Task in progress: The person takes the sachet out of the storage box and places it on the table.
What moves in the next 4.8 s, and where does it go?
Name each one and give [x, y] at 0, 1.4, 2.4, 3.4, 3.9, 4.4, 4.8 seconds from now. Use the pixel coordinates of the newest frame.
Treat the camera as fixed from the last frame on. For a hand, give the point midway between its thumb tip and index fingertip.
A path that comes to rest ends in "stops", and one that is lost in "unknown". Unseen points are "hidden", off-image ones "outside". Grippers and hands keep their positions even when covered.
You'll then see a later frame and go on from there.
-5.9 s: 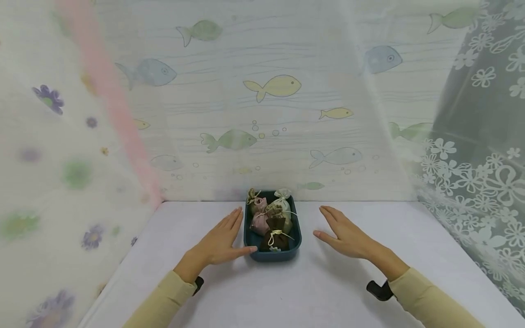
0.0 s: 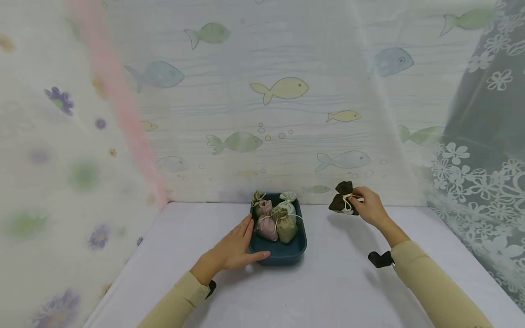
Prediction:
dark brown drawstring sachet: [343, 200] [349, 206] stops
right hand: [348, 195] [353, 203] [355, 212] [318, 218] [300, 217] [291, 215] [284, 214]

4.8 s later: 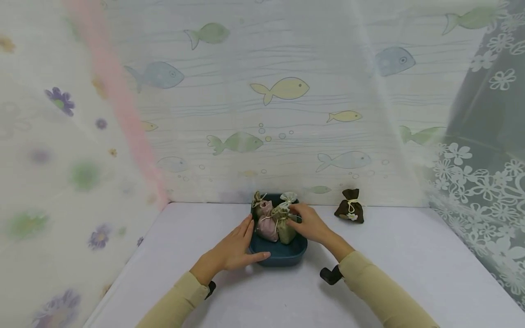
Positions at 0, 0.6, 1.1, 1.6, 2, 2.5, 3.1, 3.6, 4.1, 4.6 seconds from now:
olive green drawstring sachet: [285, 228] [285, 227] [286, 227] [285, 228] [285, 225] [291, 222] [310, 212] [321, 207] [325, 210] [324, 212]
right hand: [285, 214] [281, 219] [283, 219] [284, 221] [286, 219] [291, 214] [309, 206] [322, 200] [325, 202] [325, 206]

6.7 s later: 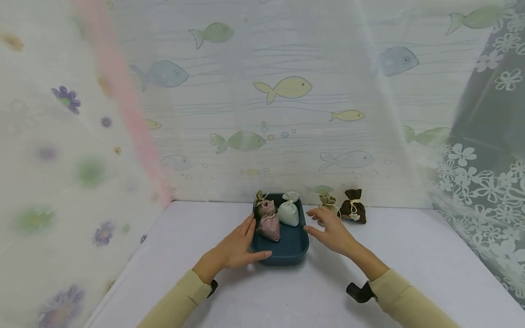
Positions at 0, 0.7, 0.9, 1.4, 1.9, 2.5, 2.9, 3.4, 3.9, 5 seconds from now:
pink drawstring sachet: [270, 224] [270, 224] [270, 224] [269, 224] [268, 224] [268, 219] [270, 216] [278, 218] [295, 220] [348, 223]
right hand: [302, 220] [277, 219] [273, 217] [268, 217] [267, 218] [269, 215] [270, 212] [277, 212] [296, 213] [350, 217]

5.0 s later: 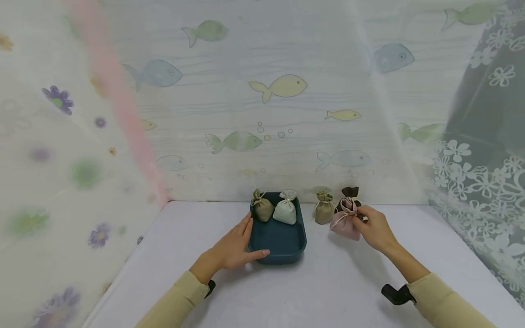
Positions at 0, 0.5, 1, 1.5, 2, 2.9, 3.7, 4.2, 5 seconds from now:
pink drawstring sachet: [345, 221] [348, 220] [345, 221] [355, 228] stops
olive green drawstring sachet: [262, 207] [262, 207] [262, 207] [262, 207] [262, 207] [262, 207] [262, 207] [262, 207] [263, 224]
right hand: [347, 216] [352, 212] [350, 214] [356, 218] [339, 220] [292, 207] [271, 201] [268, 204] [260, 209]

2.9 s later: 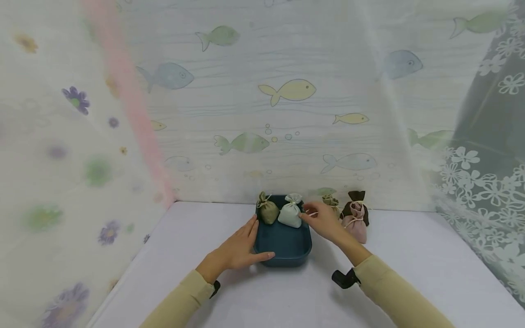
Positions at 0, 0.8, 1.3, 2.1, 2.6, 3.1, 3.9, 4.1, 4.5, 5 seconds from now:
olive green drawstring sachet: [267, 210] [267, 210] [267, 210] [268, 218] [268, 214] [287, 208] [333, 230] [334, 236] [335, 236] [333, 241]
right hand: [298, 209] [276, 203] [273, 206] [265, 210] [266, 208] [285, 202] [333, 225] [335, 229] [337, 230] [336, 234]

